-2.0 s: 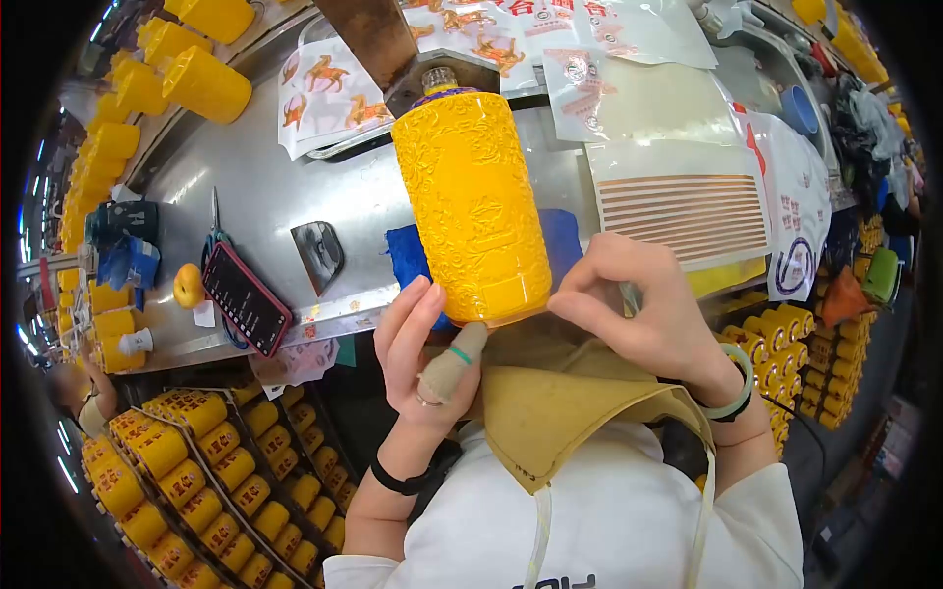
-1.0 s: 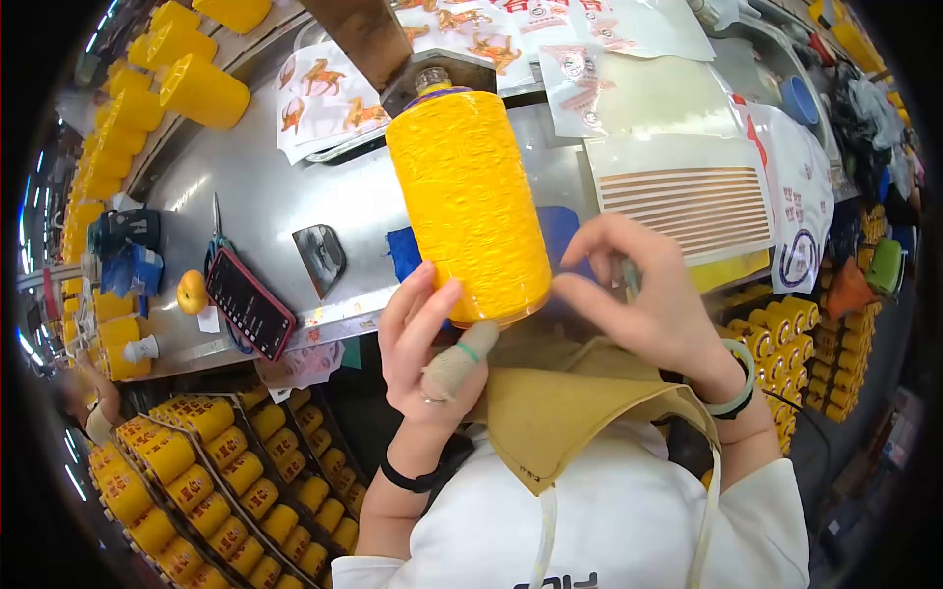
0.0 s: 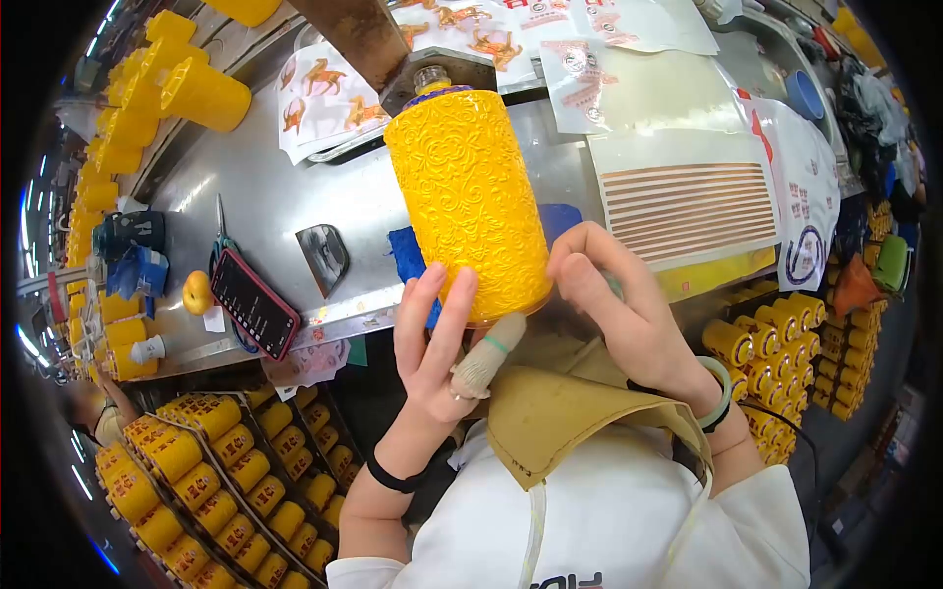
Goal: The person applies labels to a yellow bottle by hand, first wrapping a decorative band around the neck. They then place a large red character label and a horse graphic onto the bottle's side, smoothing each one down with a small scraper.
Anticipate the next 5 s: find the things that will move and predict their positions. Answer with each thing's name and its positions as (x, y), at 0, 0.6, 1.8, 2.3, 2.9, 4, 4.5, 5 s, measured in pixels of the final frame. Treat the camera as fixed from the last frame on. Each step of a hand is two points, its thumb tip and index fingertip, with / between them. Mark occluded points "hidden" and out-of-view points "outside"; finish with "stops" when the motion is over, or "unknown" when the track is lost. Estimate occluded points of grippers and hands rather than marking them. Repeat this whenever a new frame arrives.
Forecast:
green and black scraper: (610, 286) hidden (750, 90) hidden hidden (538, 125) (532, 87) (524, 97)
red character label: hidden outside outside outside (670, 36) (448, 189) (459, 179) (459, 185)
left hand: (492, 320)/(509, 311) (505, 311)/(523, 302) (514, 297)/(475, 256) (497, 293)/(483, 252) (524, 300)/(479, 248) (519, 315)/(387, 174) (468, 205)/(406, 142) (472, 213)/(408, 142)
right hand: (560, 268)/(553, 278) (629, 225)/(596, 232) (738, 55)/(732, 52) (618, 8)/outside (689, 28)/(702, 35) (473, 164)/(455, 122) (451, 108)/(471, 86) (442, 116)/(467, 100)

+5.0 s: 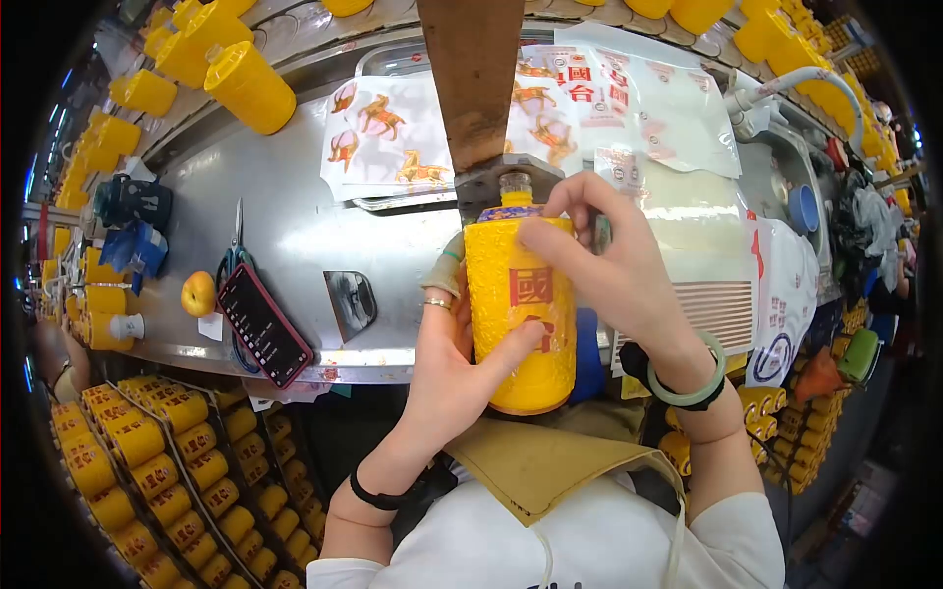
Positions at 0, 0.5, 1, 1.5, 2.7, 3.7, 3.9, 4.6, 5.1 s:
green and black scraper: (600, 236) (612, 289) (613, 289) hidden (614, 286) (623, 266) (612, 243) (518, 234) (598, 179)
left hand: (538, 327)/(483, 238) (513, 278)/(470, 211) (509, 276)/(470, 209) unknown
right hand: (530, 235)/(546, 217) (549, 285)/(563, 218) (546, 284)/(562, 219) unknown

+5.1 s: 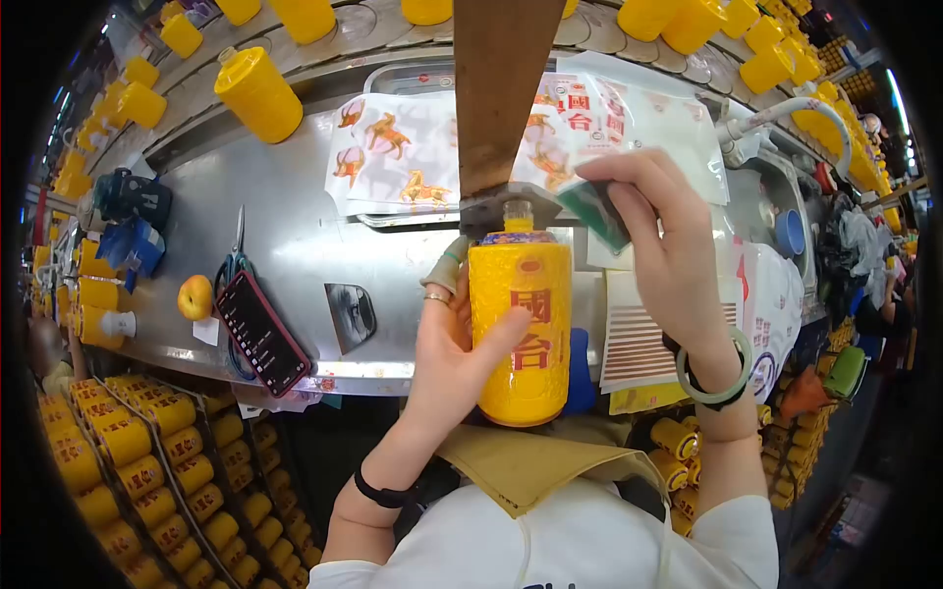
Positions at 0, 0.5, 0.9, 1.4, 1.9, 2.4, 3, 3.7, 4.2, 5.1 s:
green and black scraper: (597, 211) (600, 330) (596, 330) (548, 386) (608, 315) (620, 278) (479, 336) (533, 394) (635, 315) hidden
left hand: (517, 310)/(474, 241) (519, 345)/(473, 254) (520, 350)/(472, 256) (456, 318)/(467, 264) (508, 344)/(478, 275) (509, 345)/(477, 272) (371, 321)/(409, 268) (389, 324)/(426, 265) (553, 367)/(547, 297) (427, 359)/(425, 306)
right hand: (598, 210)/(583, 194) (544, 353)/(570, 263) (548, 352)/(570, 265) (561, 418)/(542, 412) (611, 313)/(632, 274) (617, 286)/(633, 254) (519, 337)/(518, 316) (559, 391)/(552, 405) (634, 316)/(655, 282) (518, 420)/(498, 407)

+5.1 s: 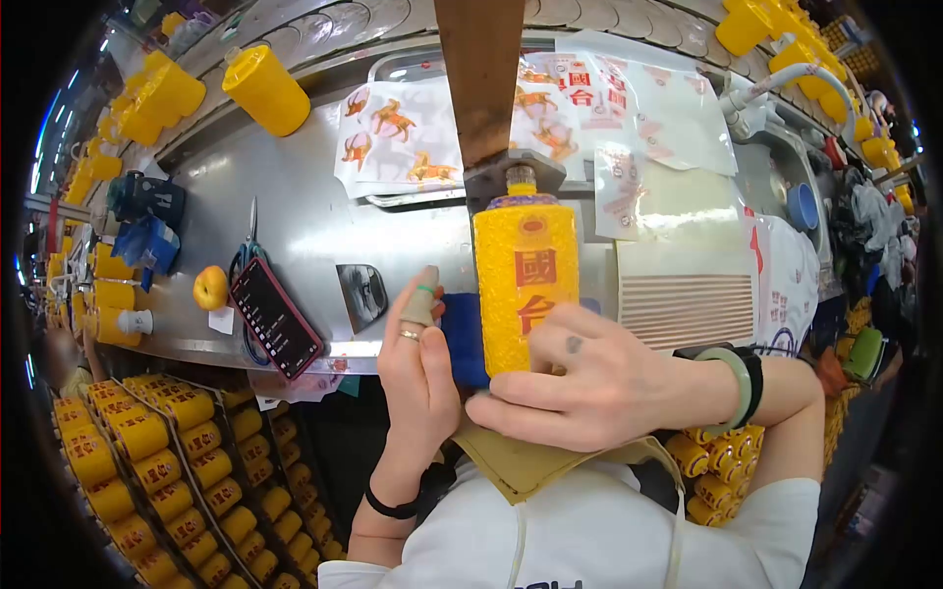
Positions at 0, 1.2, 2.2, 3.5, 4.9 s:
yellow embossed bottle: (528, 292) (544, 298) stops
green and black scraper: hidden (639, 269) (707, 300) (777, 226) (743, 190)
small round emblem label: hidden (661, 212) (661, 212) (661, 212) (706, 212)
left hand: (432, 324)/(431, 274) (495, 360)/(485, 299) (506, 369)/(486, 297) (508, 360)/(482, 290) (495, 346)/(481, 288)
right hand: (525, 384)/(502, 369) (645, 260)/(652, 234) (698, 280)/(687, 257) (768, 238)/(778, 212) (729, 200)/(736, 188)

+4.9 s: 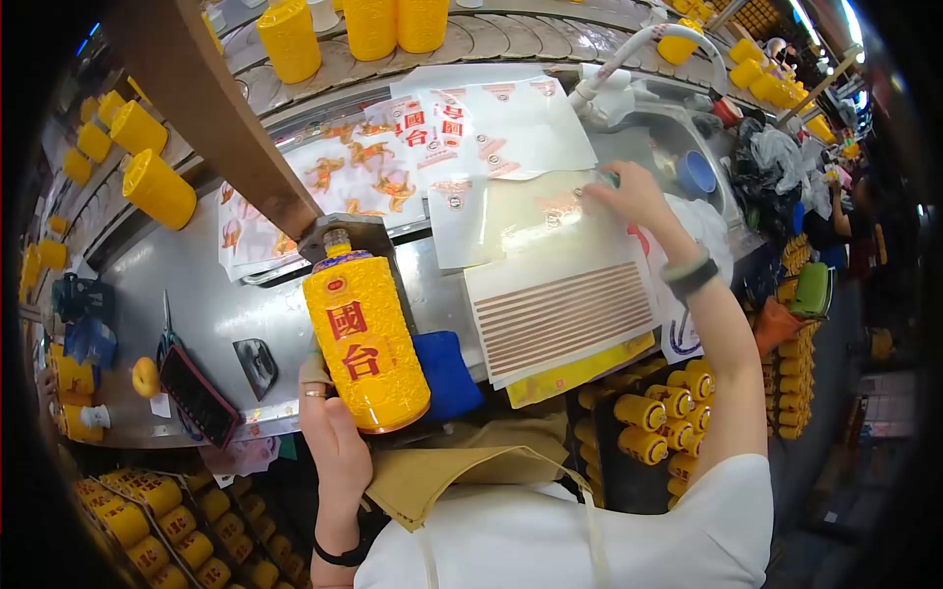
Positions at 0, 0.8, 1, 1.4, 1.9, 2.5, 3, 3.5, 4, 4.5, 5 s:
yellow embossed bottle: (367, 340) (365, 341) (360, 342) (363, 340) (349, 349) (355, 346) stops
green and black scraper: (607, 178) (581, 195) (570, 203) (539, 224) (392, 407) (432, 360) stops
left hand: (328, 394)/(326, 344) (320, 388)/(322, 340) (379, 422)/(315, 346) (410, 424)/(321, 345) (389, 418)/(319, 339) (376, 419)/(317, 334) (384, 420)/(320, 336) stops
right hand: (593, 193)/(601, 178) (597, 170)/(601, 171) (616, 161)/(624, 161) (507, 226)/(505, 213) (394, 399)/(366, 392) (377, 376)/(406, 356) (380, 384)/(409, 361) (382, 378)/(409, 365) (390, 371)/(413, 365) (384, 385)/(410, 363) (384, 385)/(411, 363)

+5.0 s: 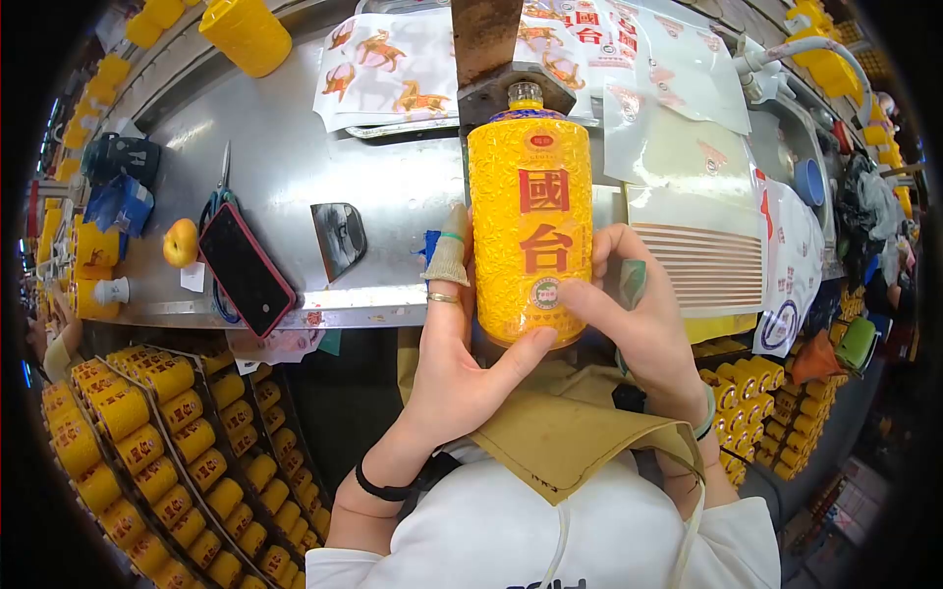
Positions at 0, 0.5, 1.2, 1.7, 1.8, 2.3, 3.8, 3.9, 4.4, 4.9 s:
green and black scraper: (631, 281) (630, 281) (630, 281) (631, 247) (625, 240) (622, 266) (614, 365) (608, 367) (597, 372) (610, 357)
red character label: (544, 206) (543, 207) (544, 206) (544, 206) (544, 207) (541, 206) (574, 205) (574, 205) (578, 206) (526, 204)
small round emblem label: (547, 296) (546, 296) (546, 296) (546, 296) (545, 295) (545, 295) (578, 289) (578, 289) (581, 290) (531, 293)
right hand: (557, 291)/(588, 271) (556, 290)/(588, 272) (555, 291)/(588, 271) (628, 262)/(635, 206) (630, 259)/(631, 198) (627, 264)/(625, 235) (617, 337)/(617, 320) (610, 342)/(612, 323) (595, 346)/(599, 329) (616, 326)/(617, 315)

